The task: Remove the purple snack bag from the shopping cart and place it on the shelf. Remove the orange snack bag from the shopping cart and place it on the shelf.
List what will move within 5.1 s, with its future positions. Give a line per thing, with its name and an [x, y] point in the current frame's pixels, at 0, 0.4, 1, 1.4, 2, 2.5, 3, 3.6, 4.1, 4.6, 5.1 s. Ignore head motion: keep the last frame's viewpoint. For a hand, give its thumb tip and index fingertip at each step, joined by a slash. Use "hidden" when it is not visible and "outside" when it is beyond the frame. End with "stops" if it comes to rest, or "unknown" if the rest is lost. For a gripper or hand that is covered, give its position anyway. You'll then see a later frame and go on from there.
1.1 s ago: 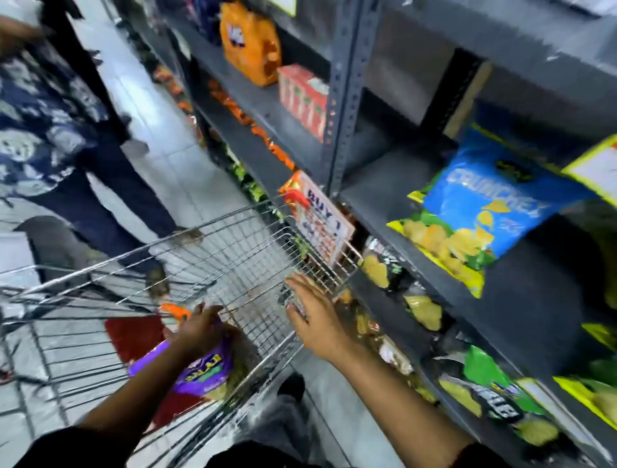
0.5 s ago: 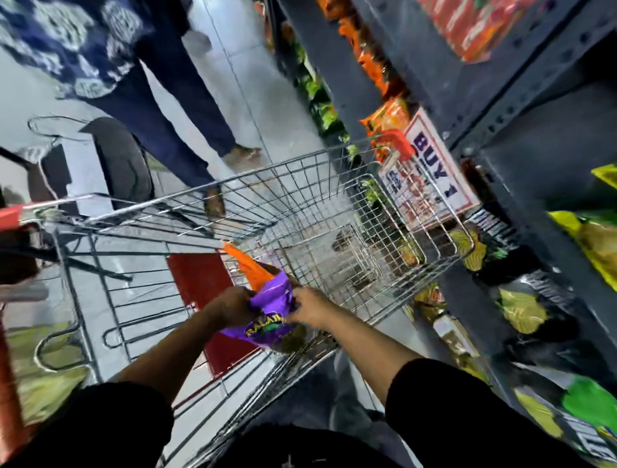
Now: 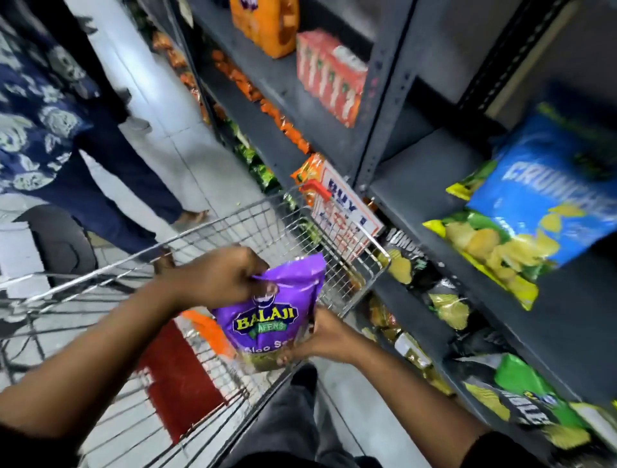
purple Balaji Aloo Sev snack bag: [269, 317] outside hidden hidden hidden hidden hidden hidden hidden hidden hidden
orange Balaji Tikha Mitha snack bag: [212, 334] [212, 334] [212, 334] [212, 334] [212, 334] [212, 334] [211, 354] [259, 293] hidden hidden hidden
right hand: [281, 361]/[285, 312] [506, 356]/[546, 266] unknown

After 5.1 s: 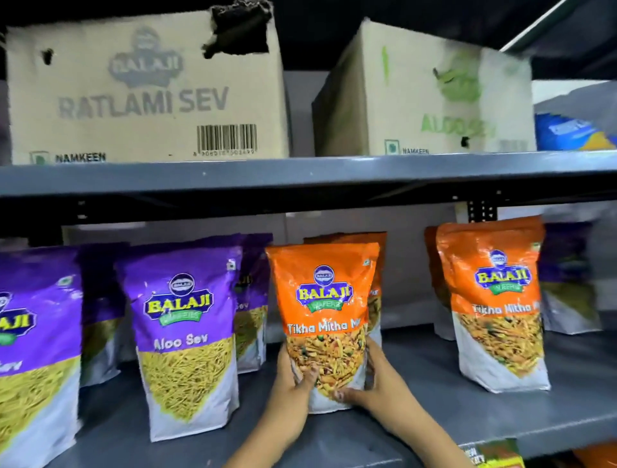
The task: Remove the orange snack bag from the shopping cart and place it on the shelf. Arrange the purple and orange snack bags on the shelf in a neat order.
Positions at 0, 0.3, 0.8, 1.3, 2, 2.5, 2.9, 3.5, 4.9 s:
purple Balaji Aloo Sev snack bag: [183, 338] [183, 338] [183, 338] [183, 338] [219, 331] stops
orange Balaji Tikha Mitha snack bag: [325, 325] [329, 325] [362, 320] stops
left hand: [319, 367]/[307, 338] [321, 355]/[310, 338] [359, 357]/[346, 338] [196, 375]/[154, 339] [170, 373]/[203, 372] [166, 328]/[173, 322] [171, 325]/[171, 327] [228, 340]/[222, 317] outside
right hand: [331, 395]/[351, 332] [354, 353]/[354, 333] [398, 335]/[389, 330] [348, 370]/[330, 377] [262, 366]/[249, 374] [270, 334]/[265, 332] [275, 327]/[268, 328] [383, 335]/[378, 328] [80, 443]/[84, 424]

